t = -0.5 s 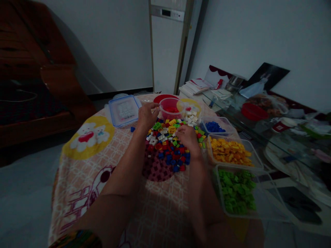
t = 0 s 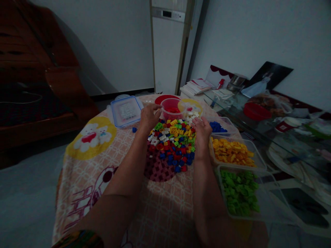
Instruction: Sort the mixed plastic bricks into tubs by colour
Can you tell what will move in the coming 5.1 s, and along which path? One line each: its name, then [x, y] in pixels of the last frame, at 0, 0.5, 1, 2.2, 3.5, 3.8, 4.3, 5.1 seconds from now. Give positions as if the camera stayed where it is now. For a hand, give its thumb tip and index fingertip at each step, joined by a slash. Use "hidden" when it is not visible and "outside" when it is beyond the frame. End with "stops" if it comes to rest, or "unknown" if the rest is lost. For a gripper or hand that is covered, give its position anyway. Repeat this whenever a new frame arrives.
small white brick: hidden hidden hidden hidden [167, 129] [189, 123] hidden hidden
right hand: [196, 121]/[198, 116] [176, 125]/[172, 123] [168, 136]/[160, 133] [189, 123]/[189, 116] [168, 131]/[167, 130] [189, 123]/[190, 122] [185, 122]/[184, 121] [165, 142]/[166, 141]

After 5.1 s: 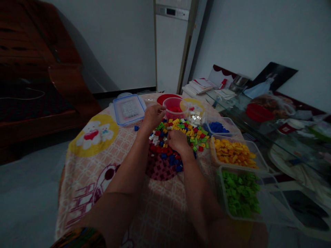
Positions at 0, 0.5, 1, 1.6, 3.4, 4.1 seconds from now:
small white brick: [166, 140] [166, 140] [166, 139] [188, 124] hidden hidden
right hand: [166, 141]/[168, 140] [166, 142]/[167, 140] [164, 141]/[166, 140] [187, 122]/[187, 125] [174, 138]/[173, 137] [193, 121]/[195, 119]

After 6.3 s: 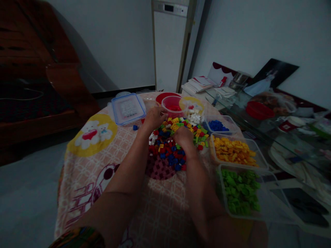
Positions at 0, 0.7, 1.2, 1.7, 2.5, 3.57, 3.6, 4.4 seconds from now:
small white brick: hidden hidden hidden [171, 141] [181, 125] hidden hidden hidden
right hand: [176, 135]/[175, 136] [198, 119]/[200, 116] [174, 134]/[172, 136] [174, 139]/[170, 139] [181, 128]/[180, 126] [178, 131]/[176, 133] [176, 133]/[173, 134] [172, 132]/[170, 134]

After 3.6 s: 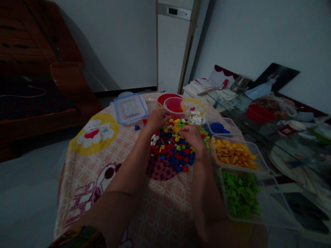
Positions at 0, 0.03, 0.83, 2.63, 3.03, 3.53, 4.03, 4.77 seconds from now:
left hand: [169, 117]/[172, 117] [169, 117]/[172, 117] [168, 117]/[172, 117] [168, 118]/[171, 118] [168, 118]/[171, 118] [168, 118]/[171, 118] [168, 117]/[171, 117] [173, 129]/[174, 131]
right hand: [180, 132]/[177, 134] [177, 134]/[174, 135] [173, 133]/[171, 135] [177, 139]/[174, 142] [189, 127]/[189, 126] [185, 134]/[184, 137] [167, 139]/[165, 143] [182, 133]/[183, 137]

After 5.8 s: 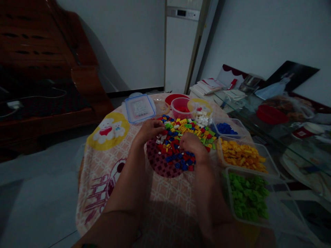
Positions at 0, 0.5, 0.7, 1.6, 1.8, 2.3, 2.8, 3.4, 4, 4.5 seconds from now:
left hand: [166, 129]/[165, 130] [159, 138]/[157, 137] [161, 137]/[158, 137] [165, 136]/[163, 134] [169, 137]/[166, 135] [170, 131]/[169, 132] [166, 130]/[165, 134] [164, 128]/[163, 131] [162, 126]/[162, 129] [162, 125]/[162, 128]

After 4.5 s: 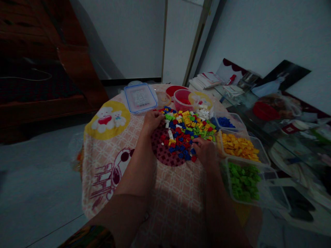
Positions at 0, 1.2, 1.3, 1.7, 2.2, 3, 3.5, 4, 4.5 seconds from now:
small white brick: hidden hidden [190, 146] [211, 112] hidden hidden hidden hidden hidden
small white brick: hidden hidden hidden hidden hidden hidden hidden [168, 134] [195, 111]
right hand: [194, 144]/[191, 142] [191, 153]/[190, 157] [190, 146]/[188, 150] [208, 111]/[206, 110] [174, 134]/[171, 133] [181, 140]/[178, 142] [162, 143]/[161, 145] [167, 134]/[166, 136] [196, 112]/[192, 112]

